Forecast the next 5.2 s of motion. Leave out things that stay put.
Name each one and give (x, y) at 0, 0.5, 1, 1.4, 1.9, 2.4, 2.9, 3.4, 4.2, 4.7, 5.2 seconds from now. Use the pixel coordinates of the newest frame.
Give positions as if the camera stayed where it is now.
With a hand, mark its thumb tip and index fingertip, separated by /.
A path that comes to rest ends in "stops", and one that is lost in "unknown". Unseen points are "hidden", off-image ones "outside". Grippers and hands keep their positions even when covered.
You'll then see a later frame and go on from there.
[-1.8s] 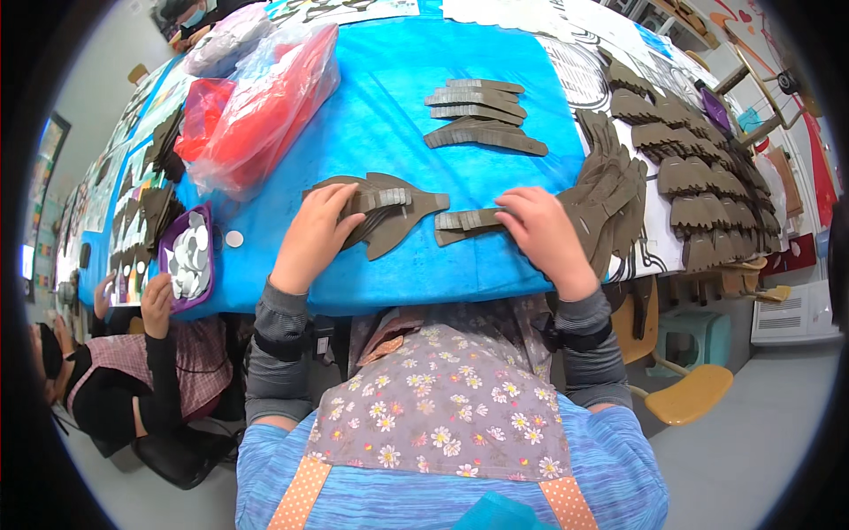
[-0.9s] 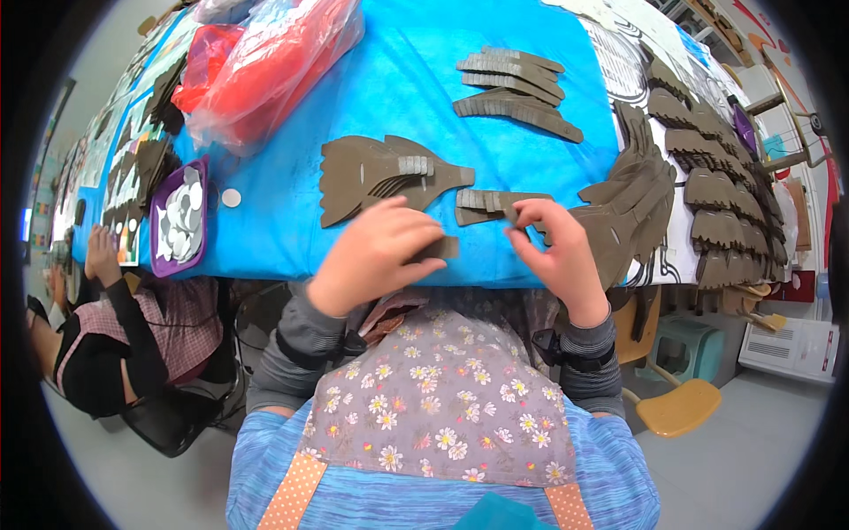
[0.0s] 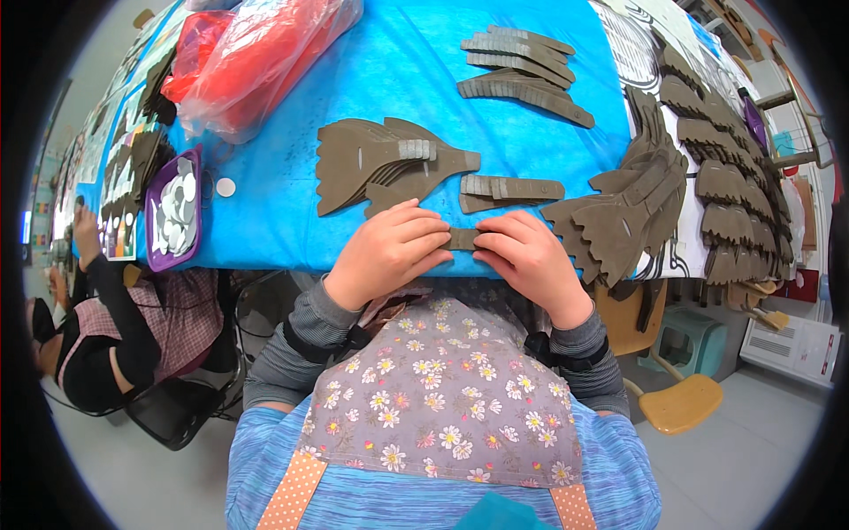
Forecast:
brown fan-shaped foam piece: (391, 228) (394, 224) (400, 260) (454, 232) (498, 256) (620, 200) stops
brown foam strip: (494, 241) (492, 238) (487, 230) (511, 140) (582, 181) (667, 206) stops
brown fan-shaped foam piece: (356, 159) (356, 159) (356, 159) (356, 159) (356, 159) (355, 157) (349, 166) (393, 235) (392, 233) (392, 232) (442, 243)
brown foam strip: (528, 188) (528, 188) (528, 188) (528, 188) (528, 188) (528, 188) (526, 192) (492, 241) (488, 246) (487, 243) (509, 179)
left hand: (447, 255)/(445, 236) (444, 280)/(466, 242) (451, 245)/(444, 233) (469, 193)/(473, 182) (489, 267)/(508, 216) (377, 163)/(380, 132) (369, 184)/(367, 158) (437, 260)/(443, 230) (436, 262)/(446, 237) (448, 254)/(456, 225) (461, 228)/(459, 217)
right hand: (479, 256)/(482, 241) (476, 256)/(483, 241) (488, 250)/(494, 240) (483, 211)/(493, 196) (588, 168)/(589, 164) (530, 182)/(532, 170) (518, 197)/(523, 191) (473, 256)/(481, 243) (470, 260)/(474, 249) (472, 268)/(479, 254) (467, 237)/(488, 229)

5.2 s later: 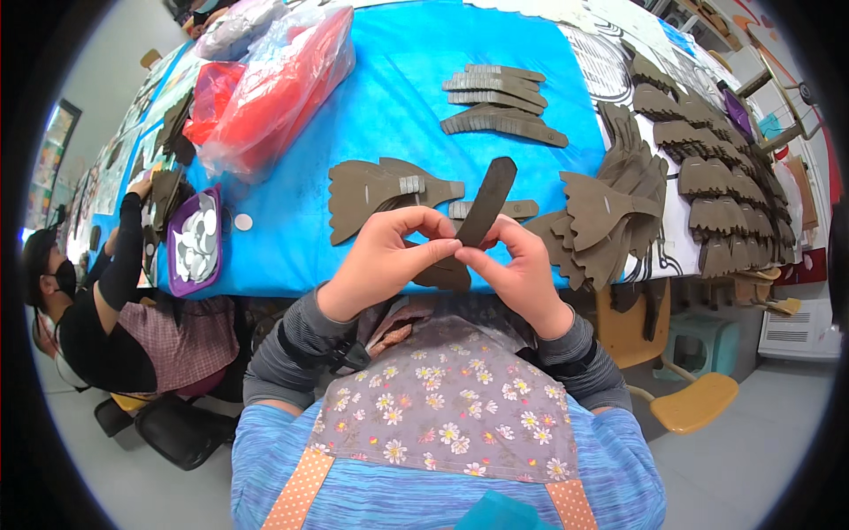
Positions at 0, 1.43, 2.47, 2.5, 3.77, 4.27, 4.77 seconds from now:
brown fan-shaped foam piece: (435, 265) (596, 217) stops
brown foam strip: (487, 201) (644, 207) stops
brown fan-shaped foam piece: (365, 195) (363, 196) (394, 262) stops
brown foam strip: (515, 208) (505, 211) (501, 213) (500, 213) (490, 269) (479, 263) (478, 263)
left hand: (449, 249)/(447, 239) (387, 209)/(380, 181) (434, 281)/(435, 257) stops
right hand: (456, 257)/(474, 249) (503, 213)/(506, 206) (499, 224)/(503, 215) (500, 227)/(503, 219) (483, 280)/(488, 268) (467, 278)/(468, 263) (467, 279)/(467, 263)

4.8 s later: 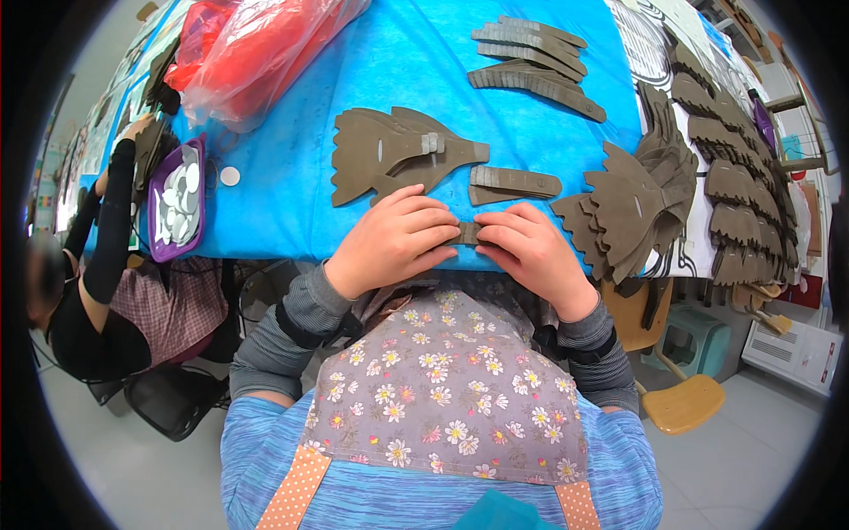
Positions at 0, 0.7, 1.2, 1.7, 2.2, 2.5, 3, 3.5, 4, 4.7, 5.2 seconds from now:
brown fan-shaped foam piece: (401, 232) (400, 230) (413, 255) (466, 219) (556, 234) (614, 211) (629, 200) stops
brown foam strip: (496, 236) (496, 233) (487, 205) (536, 125) (657, 152) (702, 170) (679, 199) stops
brown fan-shaped foam piece: (373, 152) (373, 152) (373, 152) (373, 152) (373, 152) (373, 152) (375, 150) (368, 199) (400, 225) stops
brown foam strip: (527, 182) (527, 182) (527, 182) (527, 182) (527, 182) (527, 182) (517, 180) (519, 183) (505, 239) (494, 233) (496, 232)
left hand: (450, 251)/(453, 229) (450, 264)/(473, 233) (445, 240)/(443, 222) (489, 177)/(488, 167) (531, 251)/(542, 207) (489, 243)/(505, 199) (397, 167)/(399, 132) (407, 213)/(406, 181) (445, 253)/(451, 228) (447, 251)/(452, 227) (450, 255)/(467, 224)
right hand: (481, 251)/(484, 235) (482, 254)/(486, 237) (526, 227)/(530, 228) (498, 182)/(502, 173) (670, 128)/(666, 132) (712, 163)/(715, 166) (507, 179)/(512, 169) (511, 205)/(519, 202) (487, 248)/(498, 235) (475, 245)/(481, 233) (476, 251)/(483, 234)

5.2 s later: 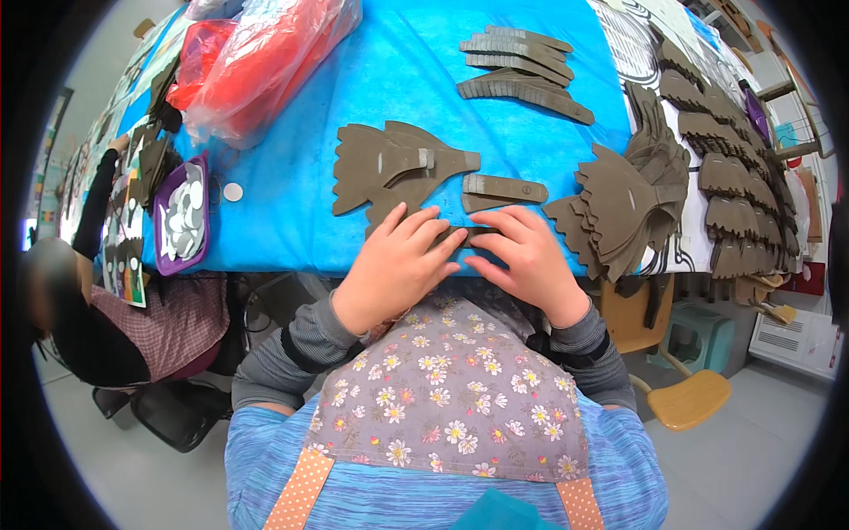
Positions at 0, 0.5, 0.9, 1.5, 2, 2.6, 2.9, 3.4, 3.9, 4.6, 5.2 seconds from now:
brown fan-shaped foam piece: (395, 232) (435, 249) (474, 226) (524, 249) (605, 192) stops
brown foam strip: (491, 238) (499, 189) (527, 142) (618, 169) (662, 181) stops
brown fan-shaped foam piece: (373, 164) (373, 164) (373, 164) (373, 164) (373, 164) (358, 186) (372, 225) (399, 237) (413, 245) (413, 245) (395, 238)
brown foam strip: (515, 189) (515, 189) (515, 189) (515, 189) (515, 189) (505, 190) (502, 189) (506, 211) (509, 237) (522, 250) (484, 245)
brown foam strip: hidden hidden hidden hidden hidden hidden hidden (501, 188) (496, 175) (518, 192) (518, 192)
left hand: (448, 263)/(462, 232) (458, 225)/(453, 214) (486, 181)/(483, 175) (498, 265)/(504, 205) (415, 199)/(418, 162) (388, 199)/(381, 174) (410, 235)/(406, 204) (439, 256)/(442, 238) (486, 204)/(474, 201) (474, 178)/(477, 164) (438, 254)/(446, 241)
right hand: (473, 258)/(478, 240) (504, 239)/(512, 238) (504, 192)/(503, 191) (627, 168)/(624, 185) (658, 160)/(669, 154) (498, 195)/(505, 185) (501, 193)/(509, 189) (505, 231)/(516, 222) (507, 237)/(519, 230) (510, 265)/(519, 249) (477, 260)/(478, 247)

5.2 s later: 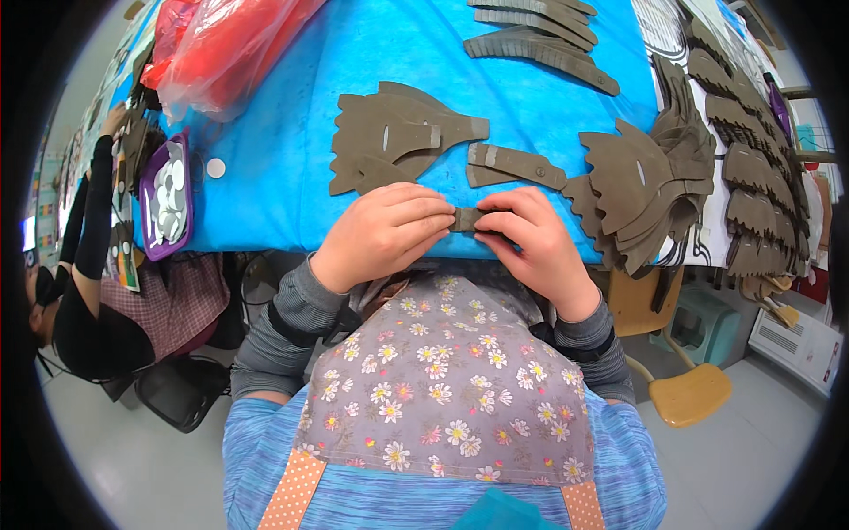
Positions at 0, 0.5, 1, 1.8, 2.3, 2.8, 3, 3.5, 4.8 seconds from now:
brown fan-shaped foam piece: (391, 212) (392, 212) (391, 213) (433, 250) (450, 241) (463, 235) (456, 262) (457, 258) (476, 243)
brown foam strip: (491, 223) (491, 223) (493, 222) (514, 150) (541, 145) (517, 140) (490, 145) (524, 143) (548, 151)
left hand: (440, 230)/(449, 217) (443, 230)/(449, 215) (445, 248)/(468, 218) (455, 217)/(449, 200) (471, 204)/(473, 190) (472, 179)/(472, 167) (477, 222)/(483, 210) (480, 204)/(481, 196) (497, 206)/(495, 193)
right hand: (483, 238)/(484, 224) (481, 239)/(482, 225) (482, 242)/(484, 229) (474, 210)/(480, 203) (500, 206)/(498, 196) (501, 212)/(501, 204) (492, 218)/(497, 208) (498, 229)/(508, 219) (548, 181)/(538, 166)

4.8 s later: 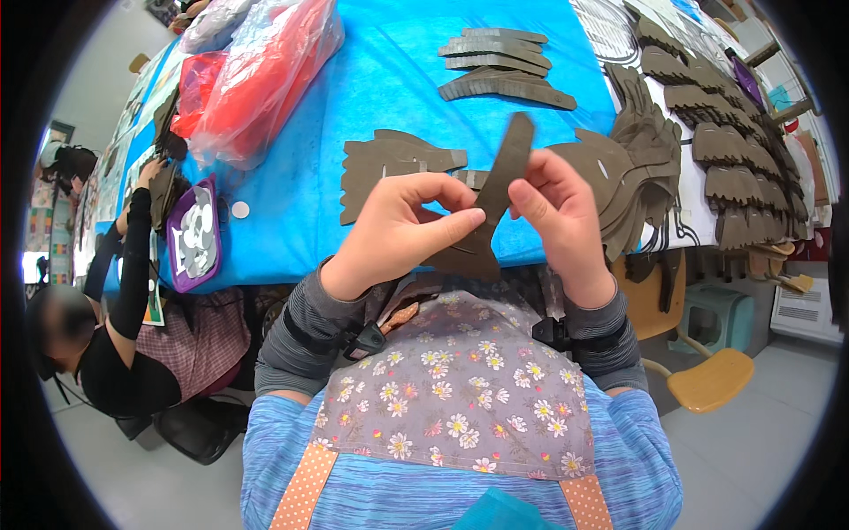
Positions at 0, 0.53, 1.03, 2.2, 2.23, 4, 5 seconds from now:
brown fan-shaped foam piece: (462, 249) (530, 263) (591, 188) stops
brown foam strip: (508, 163) (619, 186) (651, 177) stops
brown fan-shaped foam piece: (375, 172) (375, 172) (373, 177) (370, 239) (370, 239) (425, 254) (446, 234)
brown foam strip: (509, 182) (509, 182) (499, 182) (473, 242) (472, 242) (472, 175) (484, 152)
left hand: (473, 215)/(472, 206) (496, 285)/(498, 268) (400, 188)/(399, 164) (434, 264)/(439, 239) (434, 264)/(439, 239) (440, 235)/(429, 219) (449, 197)/(449, 197)
right hand: (506, 183)/(499, 175) (625, 157)/(620, 158) (492, 185)/(500, 178) (470, 259)/(467, 240) (469, 259)/(467, 240) (460, 221)/(468, 225) (465, 205)/(473, 208)

